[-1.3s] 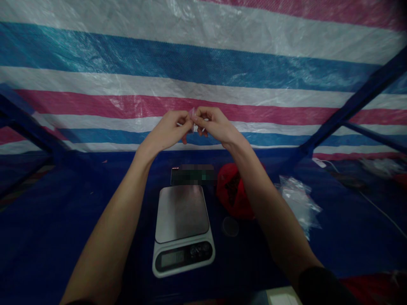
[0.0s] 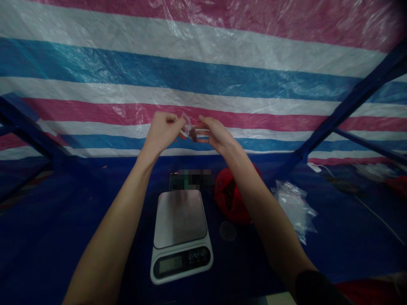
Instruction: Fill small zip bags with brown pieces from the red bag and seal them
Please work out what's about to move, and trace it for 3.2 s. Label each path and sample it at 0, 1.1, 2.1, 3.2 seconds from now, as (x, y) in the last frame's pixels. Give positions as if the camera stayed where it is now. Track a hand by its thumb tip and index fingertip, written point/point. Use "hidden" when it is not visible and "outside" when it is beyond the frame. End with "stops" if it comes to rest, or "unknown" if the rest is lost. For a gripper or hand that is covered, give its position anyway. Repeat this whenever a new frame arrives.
small clear zip bag: (189, 128) (262, 162) (258, 172) (260, 168)
left hand: (184, 120)/(182, 131) (138, 168)/(139, 174) (143, 170)/(144, 176) (142, 170)/(143, 176)
right hand: (197, 114)/(198, 121) (270, 164)/(268, 159) (257, 177)/(257, 174) (259, 157)/(259, 162)

